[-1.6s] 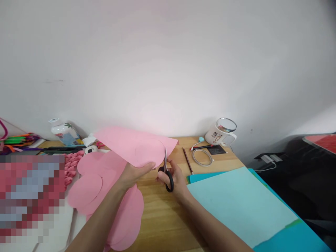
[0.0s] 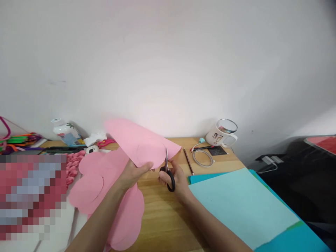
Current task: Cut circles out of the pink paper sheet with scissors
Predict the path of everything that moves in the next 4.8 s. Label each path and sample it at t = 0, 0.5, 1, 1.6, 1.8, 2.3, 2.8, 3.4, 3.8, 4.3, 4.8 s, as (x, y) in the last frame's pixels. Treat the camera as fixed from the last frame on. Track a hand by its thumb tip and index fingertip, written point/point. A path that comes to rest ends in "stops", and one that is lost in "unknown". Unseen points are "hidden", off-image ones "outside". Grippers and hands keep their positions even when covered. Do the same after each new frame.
pink paper sheet: (142, 143) (142, 142) (142, 143) (141, 143) (141, 143) (140, 143) (143, 145) (143, 145) (146, 144) (153, 144) (152, 145)
left hand: (153, 161)/(153, 158) (150, 157)/(151, 149) (151, 159)/(150, 147) (149, 160)/(149, 148) (149, 160)/(148, 147) (148, 160)/(148, 145) (147, 163)/(149, 150) (146, 163)/(148, 148) (143, 158)/(146, 150) (163, 171)/(165, 174) (160, 159)/(160, 162)
right hand: (158, 173)/(164, 162) (156, 175)/(163, 163) (155, 177)/(161, 167) (155, 177)/(161, 171) (155, 177)/(160, 171) (155, 178)/(159, 172) (154, 179)/(160, 179) (154, 179)/(160, 179) (154, 179)/(158, 176) (156, 173)/(164, 183) (156, 174)/(159, 178)

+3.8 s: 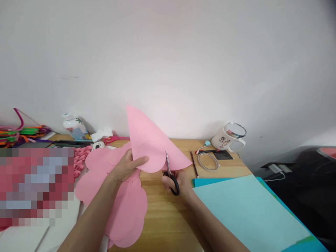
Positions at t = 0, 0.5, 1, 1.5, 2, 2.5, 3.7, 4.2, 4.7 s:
pink paper sheet: (152, 143) (160, 143) (158, 144) (159, 145) (164, 151) (164, 151) (170, 153) (173, 152) (175, 153)
left hand: (150, 157)/(152, 149) (170, 171)/(171, 174) (166, 159)/(165, 162) (163, 157)/(163, 160) (162, 158)/(161, 163) (164, 159)/(161, 170) (161, 163)/(159, 165) (162, 158)/(159, 160) (163, 159)/(160, 167)
right hand: (159, 178)/(163, 175) (161, 173)/(169, 183) (161, 173)/(164, 178) (160, 178)/(160, 174) (163, 177)/(156, 175) (163, 177)/(157, 178) (160, 177)/(161, 179) (162, 176)/(160, 171) (162, 177)/(163, 176)

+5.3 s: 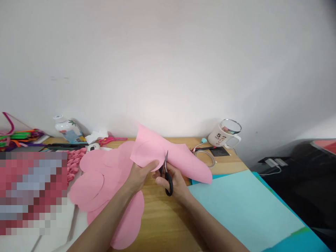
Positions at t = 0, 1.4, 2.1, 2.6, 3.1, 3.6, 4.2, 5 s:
left hand: (158, 160)/(158, 163) (159, 161)/(157, 163) (158, 161)/(157, 163) (158, 161)/(157, 163) (157, 161)/(158, 159) (158, 161)/(157, 164) (157, 161)/(157, 160) (158, 161)/(158, 156)
right hand: (155, 183)/(160, 176) (157, 177)/(157, 175) (157, 177)/(159, 177) (157, 177)/(160, 178) stops

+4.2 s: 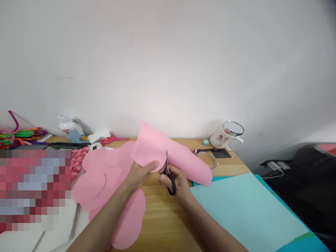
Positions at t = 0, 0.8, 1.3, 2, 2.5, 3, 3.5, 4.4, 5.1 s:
pink paper sheet: (171, 152) (178, 156) (178, 156) (182, 154) (183, 154) (182, 153) (183, 152) (184, 153) (193, 155)
left hand: (160, 161)/(159, 160) (160, 161)/(160, 157) (160, 162)/(160, 158) (160, 162)/(161, 151) (160, 163)/(162, 156) (161, 164)/(162, 157) (160, 163)/(160, 151) (158, 164)/(160, 159) (160, 159)/(160, 162)

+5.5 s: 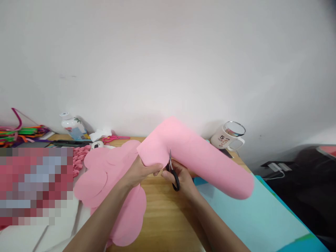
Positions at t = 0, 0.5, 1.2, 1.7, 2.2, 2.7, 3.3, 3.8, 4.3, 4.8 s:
pink paper sheet: (193, 153) (197, 148) (197, 149) (196, 152) (197, 153) (193, 154) (190, 155) (190, 156) (190, 160) (191, 165)
left hand: (164, 164)/(157, 170) (163, 166)/(158, 169) (163, 166)/(159, 168) (162, 164)/(161, 163) (163, 167)/(164, 165) (162, 166)/(163, 162) (160, 159)/(158, 162) (163, 163)/(160, 163) (164, 163)/(159, 161) (161, 162)/(156, 160)
right hand: (161, 173)/(166, 174) (162, 174)/(166, 174) (163, 173)/(167, 176) (163, 174)/(167, 176) (163, 173)/(168, 175) (164, 174)/(168, 175) (164, 173)/(167, 174) (164, 174)/(167, 174) (164, 173)/(166, 171) (172, 162)/(167, 172)

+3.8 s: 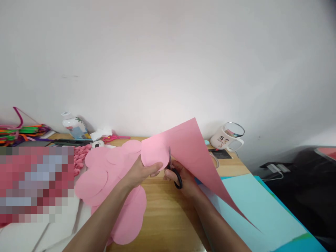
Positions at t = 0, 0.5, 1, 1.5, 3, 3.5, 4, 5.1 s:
pink paper sheet: (190, 156) (190, 160) (191, 165) (191, 170) (178, 150) (180, 152) stops
left hand: (164, 163)/(160, 163) (164, 162)/(159, 161) (162, 161)/(157, 159) (160, 161)/(155, 159) (155, 150)/(159, 141) (161, 154)/(163, 152) stops
right hand: (164, 173)/(167, 174) (164, 172)/(166, 171) (172, 162)/(167, 171) (172, 163)/(169, 173) (167, 174)/(166, 174) (170, 173)/(166, 171) stops

